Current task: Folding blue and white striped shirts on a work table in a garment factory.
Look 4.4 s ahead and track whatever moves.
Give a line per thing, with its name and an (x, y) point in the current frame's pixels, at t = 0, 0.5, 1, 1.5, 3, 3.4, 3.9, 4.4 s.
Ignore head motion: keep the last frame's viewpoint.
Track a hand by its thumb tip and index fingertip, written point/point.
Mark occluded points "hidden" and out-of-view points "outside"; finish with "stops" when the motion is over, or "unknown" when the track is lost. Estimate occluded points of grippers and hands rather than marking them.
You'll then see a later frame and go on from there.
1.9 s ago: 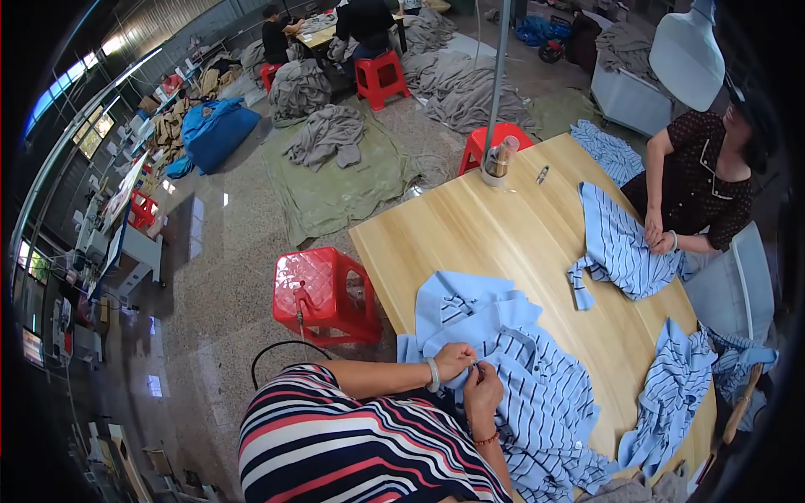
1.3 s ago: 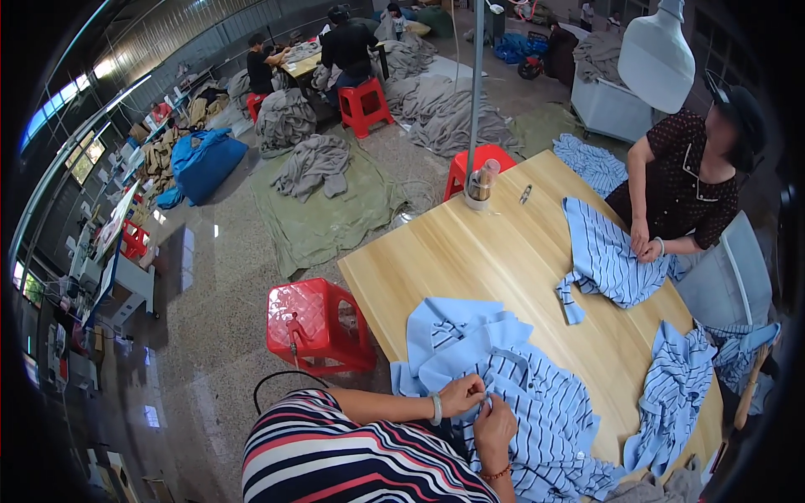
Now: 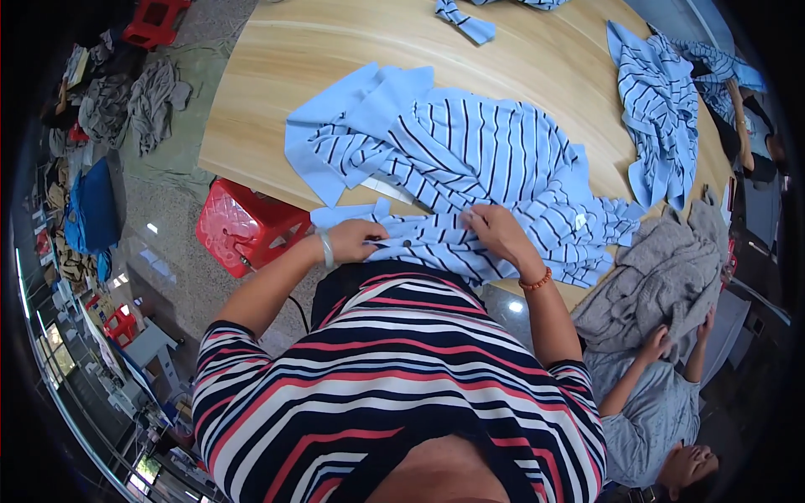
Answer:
light blue striped button shirt: (484, 214) (466, 199) (477, 202) (485, 212) (489, 217) (499, 220) (499, 214) (490, 218)
left hand: (376, 250)/(387, 240) (394, 102)/(377, 81) (347, 242)/(353, 231) (477, 227)/(476, 211) (457, 219)/(454, 215) (458, 224)/(458, 221) (458, 228)/(456, 226) (429, 238)/(426, 234)
right hand: (470, 214)/(470, 221) (504, 132)/(519, 112) (563, 187)/(561, 177) (552, 236)/(555, 228) (530, 276)/(532, 262) (502, 257)/(503, 242) (481, 245)/(481, 233) (521, 270)/(522, 257)

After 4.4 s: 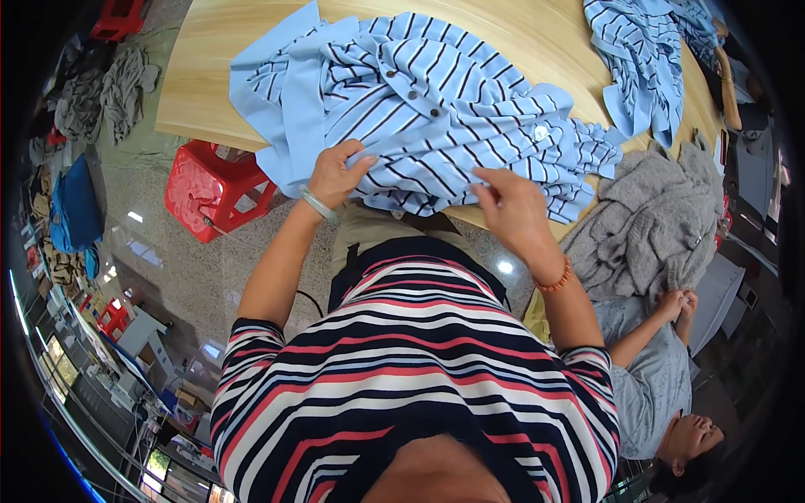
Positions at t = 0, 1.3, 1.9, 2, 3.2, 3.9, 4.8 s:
left hand: (374, 163)/(371, 160) (382, 160)/(381, 158) (367, 168)/(365, 165) (365, 166)/(364, 163) (356, 169)/(358, 166) (330, 155)/(336, 154) (326, 170)/(329, 171)
right hand: (478, 188)/(479, 175) (415, 184)/(416, 168) (427, 185)/(427, 172) (433, 191)/(433, 178) (381, 168)/(381, 156) (377, 180)/(375, 163) (409, 193)/(410, 179)

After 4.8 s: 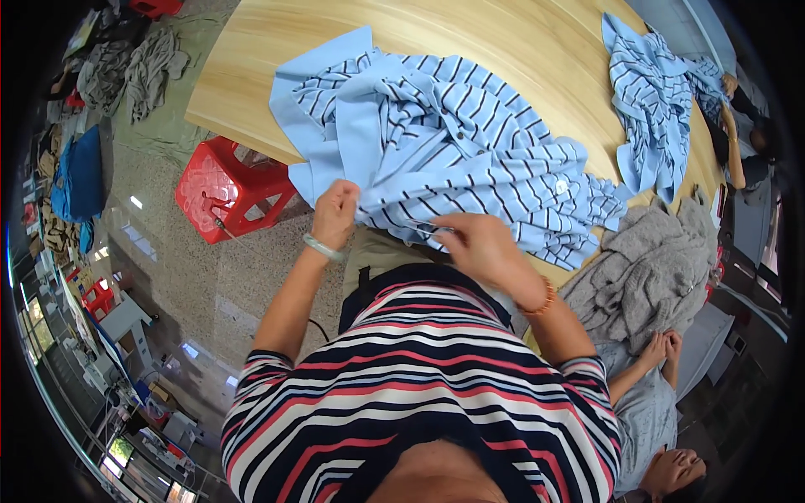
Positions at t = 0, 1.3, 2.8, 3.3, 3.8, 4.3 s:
light blue striped button shirt: (463, 179) (439, 173) (466, 171) (464, 172) (463, 162) (459, 163)
left hand: (358, 195)/(359, 197) (386, 118)/(379, 115) (402, 127)/(401, 126) (393, 133)/(392, 133) (372, 123)/(373, 123) (370, 124)/(369, 125)
right hand: (441, 230)/(442, 217) (444, 104)/(447, 97) (423, 145)/(428, 145) (410, 136)/(415, 136) (410, 147)/(416, 139) (382, 137)/(387, 132)

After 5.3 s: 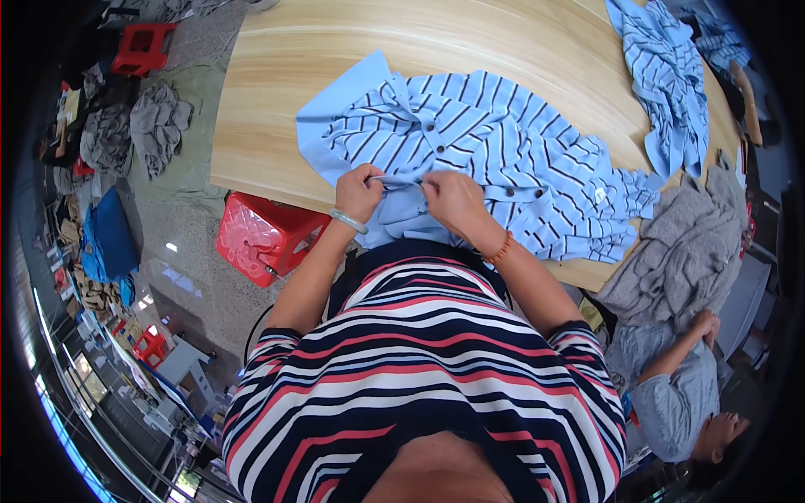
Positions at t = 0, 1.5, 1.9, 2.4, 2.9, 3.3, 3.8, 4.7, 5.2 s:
light blue striped button shirt: (497, 189) (487, 184) (481, 182) (480, 179) (470, 164) (487, 164) (473, 179) (473, 181) (493, 168)
left hand: (377, 176)/(379, 174) (347, 189)/(355, 191) (345, 183)/(352, 175) (355, 185)/(355, 181) (378, 181)/(380, 176) (381, 179)/(382, 180) (346, 183)/(347, 180) (351, 202)/(348, 195) (350, 189)/(350, 190)
right hand: (425, 185)/(429, 186) (432, 215)/(433, 201) (448, 199)/(450, 186) (392, 196)/(393, 184) (400, 182)/(399, 171) (415, 182)/(416, 170) (389, 194)/(390, 182) (378, 202)/(374, 187) (354, 186)/(355, 180)

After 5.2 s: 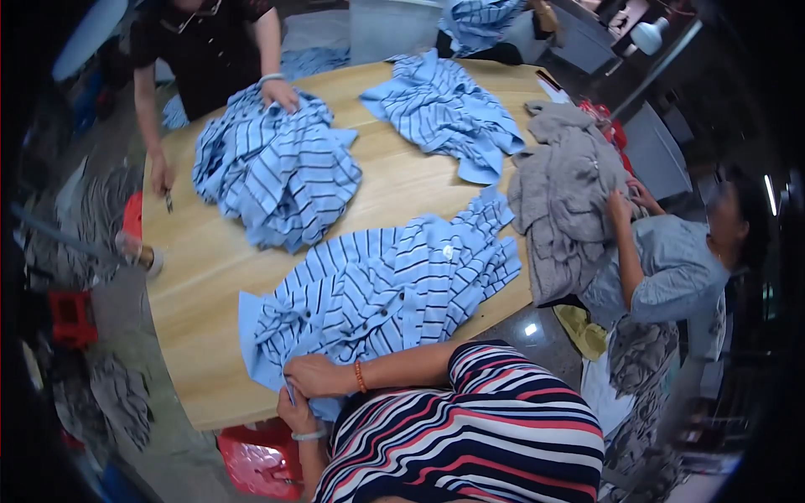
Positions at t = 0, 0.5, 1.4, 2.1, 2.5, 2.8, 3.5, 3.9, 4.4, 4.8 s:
light blue striped button shirt: (377, 302) (402, 293) (257, 366) (272, 345) (282, 351) (313, 317) (402, 256) (300, 314) (280, 300) (303, 258)
left hand: (294, 385)/(296, 385) (277, 361)/(274, 365) (284, 363)/(285, 361) (292, 362)/(292, 360) (305, 360)/(306, 359) (283, 362)/(282, 362) (278, 328)/(287, 330) (164, 332)/(168, 330) (122, 276)/(122, 275) (146, 264)/(144, 262)
right hand: (294, 380)/(293, 376) (328, 364)/(326, 357) (323, 365)/(314, 354) (322, 362)/(312, 351) (323, 363)/(319, 356) (339, 354)/(334, 343) (284, 315)/(283, 317) (325, 302)/(318, 285) stops

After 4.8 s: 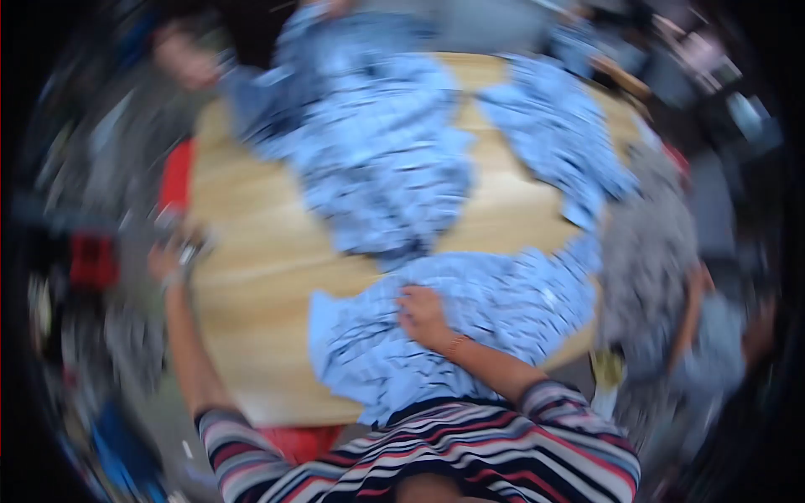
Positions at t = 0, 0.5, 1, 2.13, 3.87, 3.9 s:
light blue striped button shirt: (453, 321) (553, 341) (554, 365) (670, 466) (509, 348) (513, 349)
left hand: (191, 235)/(187, 230) (408, 385)/(405, 344) (403, 335)/(418, 304) (378, 411)/(361, 381) (506, 353)/(498, 346) (506, 354)/(500, 349)
right hand: (407, 315)/(405, 301) (393, 300)/(393, 290) (487, 336)/(487, 332) outside (521, 348)/(514, 345) (521, 348)/(515, 346)

